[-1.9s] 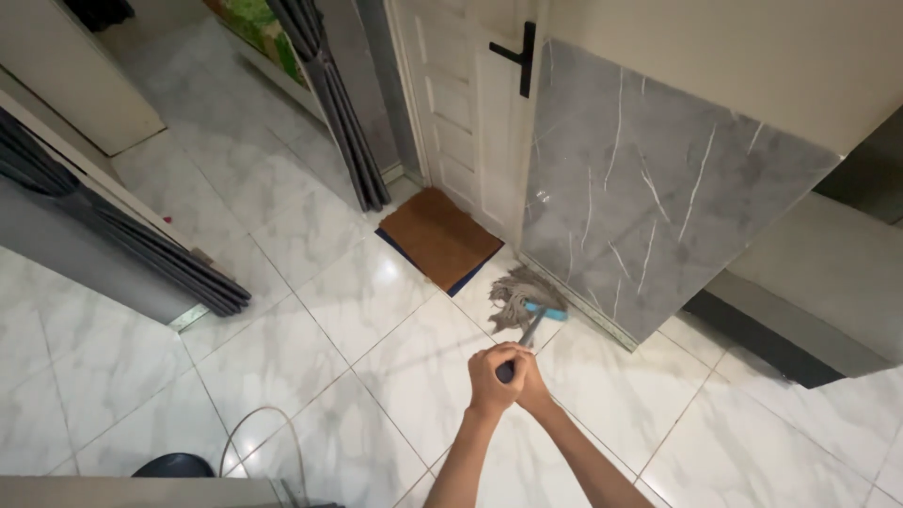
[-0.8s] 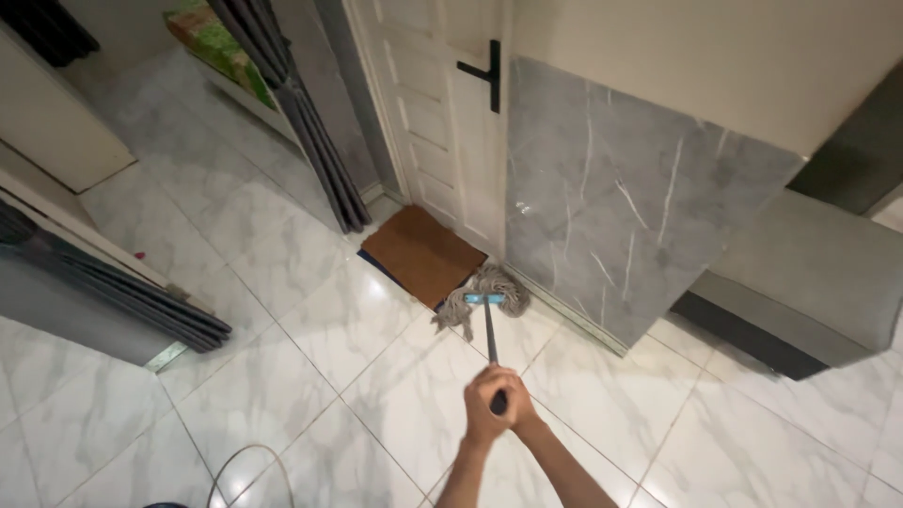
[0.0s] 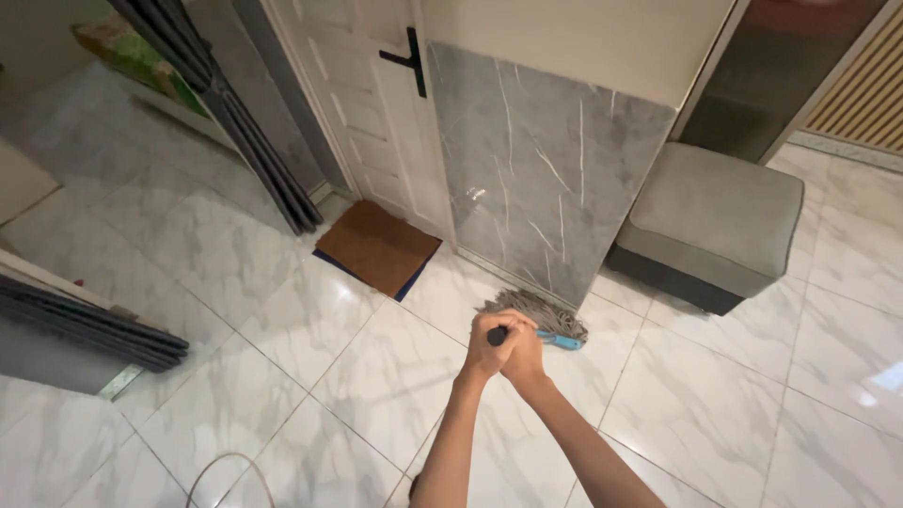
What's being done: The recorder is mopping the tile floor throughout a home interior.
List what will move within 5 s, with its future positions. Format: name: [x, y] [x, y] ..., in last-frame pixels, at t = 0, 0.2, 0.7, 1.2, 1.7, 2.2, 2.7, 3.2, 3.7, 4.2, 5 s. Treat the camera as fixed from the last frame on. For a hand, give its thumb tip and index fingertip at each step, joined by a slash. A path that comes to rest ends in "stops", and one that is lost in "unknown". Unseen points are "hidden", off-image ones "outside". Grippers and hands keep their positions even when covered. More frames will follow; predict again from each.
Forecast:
string mop with blue head and grey handle: [550, 336] [550, 335] [470, 321] [423, 345] [495, 346] [462, 439] outside outside hidden hidden hidden
left hand: [521, 327]/[515, 336] [521, 340]/[523, 343] [469, 341]/[469, 340] [482, 352]/[480, 354] [548, 373]/[550, 377] [413, 428]/[427, 425] outside unknown
right hand: [489, 339]/[495, 333] [482, 348]/[485, 335] [441, 359]/[440, 346] [449, 373]/[452, 351] [498, 381]/[495, 374] [388, 450]/[387, 436] outside outside unknown

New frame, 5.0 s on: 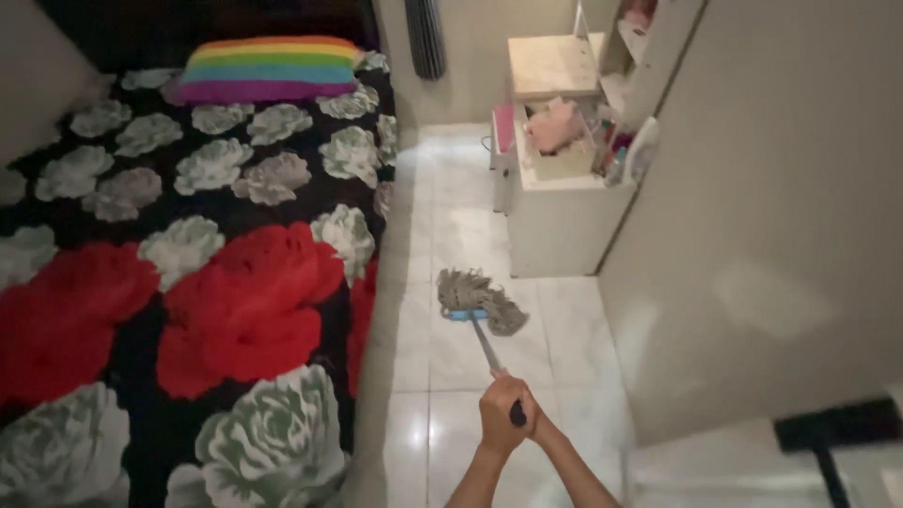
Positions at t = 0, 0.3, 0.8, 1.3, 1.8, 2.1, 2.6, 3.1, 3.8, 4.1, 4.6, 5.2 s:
string mop with blue head and grey handle: [470, 313] [420, 276] [394, 228] [368, 163] [332, 106] [319, 86] [328, 97] [310, 113] [256, 73] [257, 70] [329, 85] [321, 77]
left hand: [526, 391]/[524, 396] [446, 331]/[445, 332] [407, 278]/[408, 277] [398, 177]/[397, 180] [364, 142]/[363, 142] [344, 118]/[343, 117] [346, 98]/[344, 101] [340, 93]/[337, 95] [273, 99]/[273, 99] [280, 103]/[280, 101] [340, 123]/[341, 121] [330, 108]/[331, 106]
right hand: [504, 387]/[495, 369] [433, 355]/[435, 327] [404, 306]/[404, 286] [395, 228]/[392, 209] [367, 184]/[368, 169] [356, 163]/[354, 152] [347, 151]/[351, 136] [373, 159]/[365, 161] [298, 148]/[293, 149] [293, 145]/[292, 148] [346, 173]/[349, 175] [345, 171]/[347, 170]

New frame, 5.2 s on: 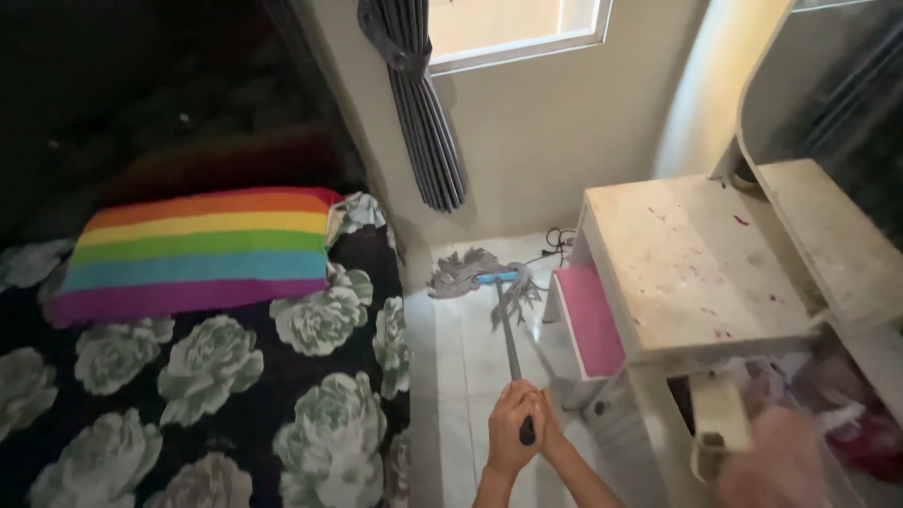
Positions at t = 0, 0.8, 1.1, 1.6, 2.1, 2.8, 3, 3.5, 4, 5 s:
string mop with blue head and grey handle: [497, 278] [480, 279] [500, 309] [592, 392] [596, 370] [542, 416] [544, 415] [533, 405] [530, 355] [484, 481]
left hand: [537, 406]/[538, 400] [515, 396]/[510, 398] [560, 411]/[558, 411] [573, 455]/[576, 458] [599, 496]/[603, 492] [622, 470]/[620, 467] [615, 462]/[616, 463] [620, 459]/[616, 460] [609, 503]/[608, 499] outside
right hand: [509, 409]/[511, 407] [494, 391]/[491, 390] [531, 398]/[522, 400] [522, 442]/[529, 439] [553, 473]/[554, 459] [583, 421]/[565, 423] [569, 435]/[566, 424] [570, 432]/[566, 430] [563, 462]/[555, 444] outside

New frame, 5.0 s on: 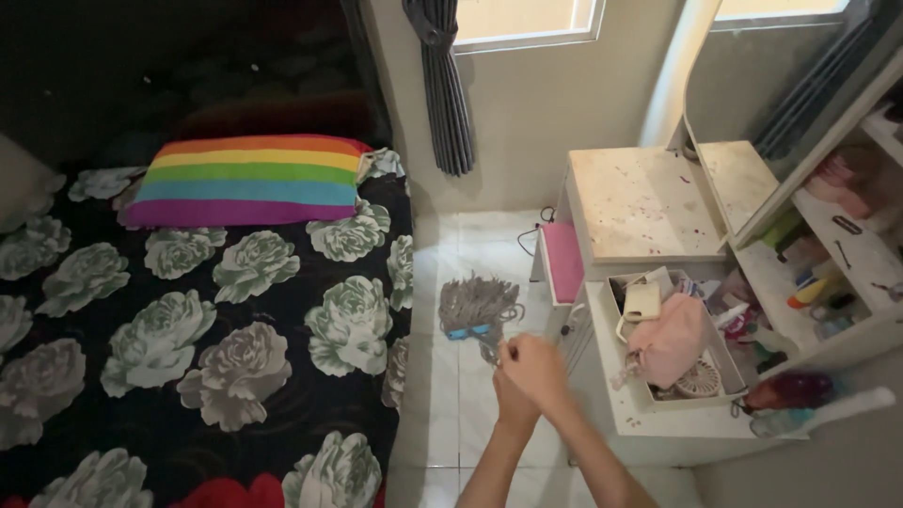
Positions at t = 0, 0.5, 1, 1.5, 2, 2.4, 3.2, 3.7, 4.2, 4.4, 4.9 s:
string mop with blue head and grey handle: [468, 332] [478, 303] [443, 240] [471, 232] [505, 273] [499, 350] [503, 359] [479, 305] [471, 271] [481, 285] [503, 368]
right hand: [500, 344]/[507, 356] [493, 323]/[503, 343] [487, 350]/[489, 345] [493, 324]/[490, 313] [524, 338]/[521, 319] [552, 323]/[566, 319] [511, 411]/[510, 422] [473, 382]/[475, 385] [475, 352]/[475, 354] [491, 352]/[496, 357] [491, 387]/[498, 401]

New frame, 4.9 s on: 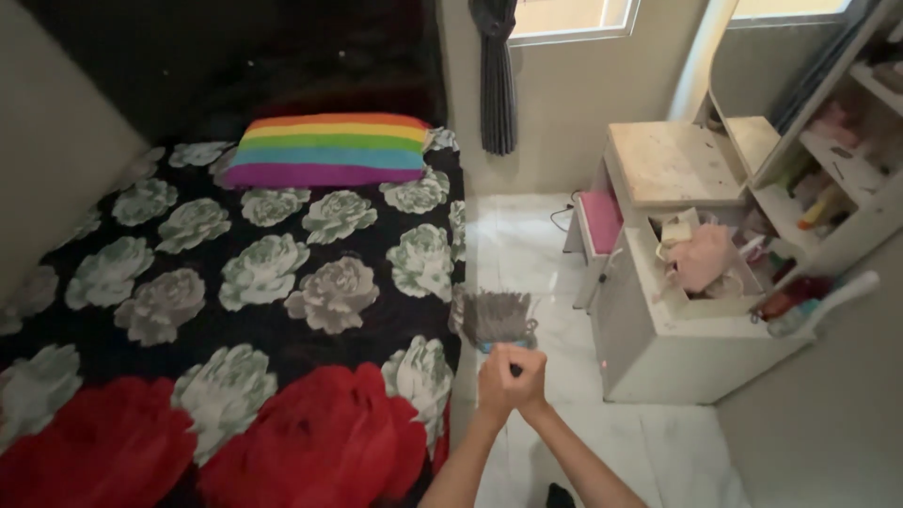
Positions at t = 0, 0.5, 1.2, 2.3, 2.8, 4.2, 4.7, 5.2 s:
string mop with blue head and grey handle: [505, 340] [518, 350] [494, 311] [507, 309] [519, 292] [551, 413] [566, 366] [559, 369]
left hand: [515, 359]/[512, 354] [501, 389]/[511, 381] [520, 377]/[526, 372] [509, 376]/[518, 374] [518, 379]/[527, 369] [532, 449]/[546, 447] [567, 441]/[578, 441] [585, 457]/[577, 455]
right hand: [499, 353]/[506, 364] [473, 398]/[478, 408] [496, 391]/[506, 402] [494, 364]/[504, 375] [512, 393]/[521, 402] [535, 488]/[549, 501] [554, 463]/[563, 475] [563, 479]/[569, 483]

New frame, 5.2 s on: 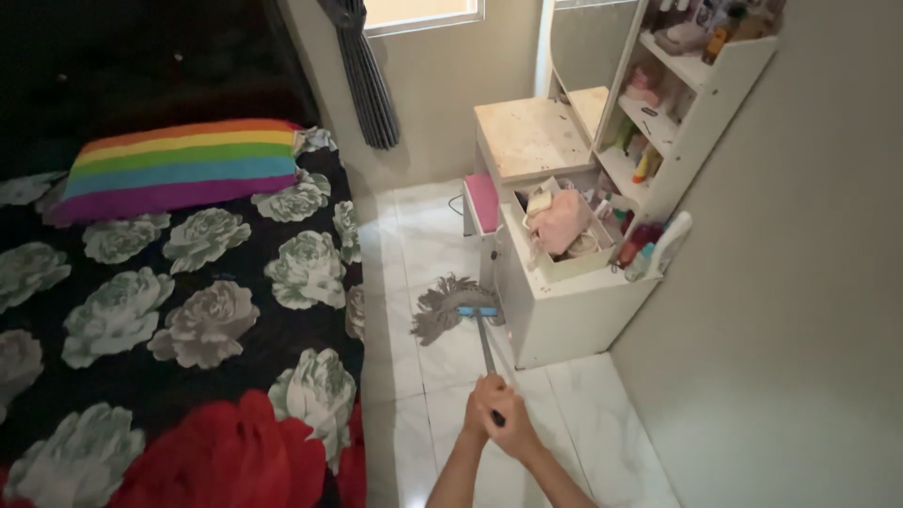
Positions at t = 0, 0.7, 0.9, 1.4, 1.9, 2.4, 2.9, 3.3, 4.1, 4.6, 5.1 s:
string mop with blue head and grey handle: [478, 312] [466, 424] [460, 412] [420, 323] [399, 274] [413, 300] [462, 403] [515, 447] [606, 428] [569, 437] [520, 483]
left hand: [510, 390]/[504, 390] [546, 445]/[541, 450] [532, 449]/[530, 458] [478, 409]/[474, 409] [454, 341]/[453, 348] [468, 373]/[465, 380] [526, 463]/[524, 473] [551, 485]/[553, 503] outside outside outside
right hand: [483, 405]/[489, 408] [545, 455]/[545, 461] [529, 476]/[533, 479] [465, 432]/[463, 426] [440, 354]/[441, 350] [455, 387]/[459, 390] [518, 486]/[521, 489] outside outside outside outside

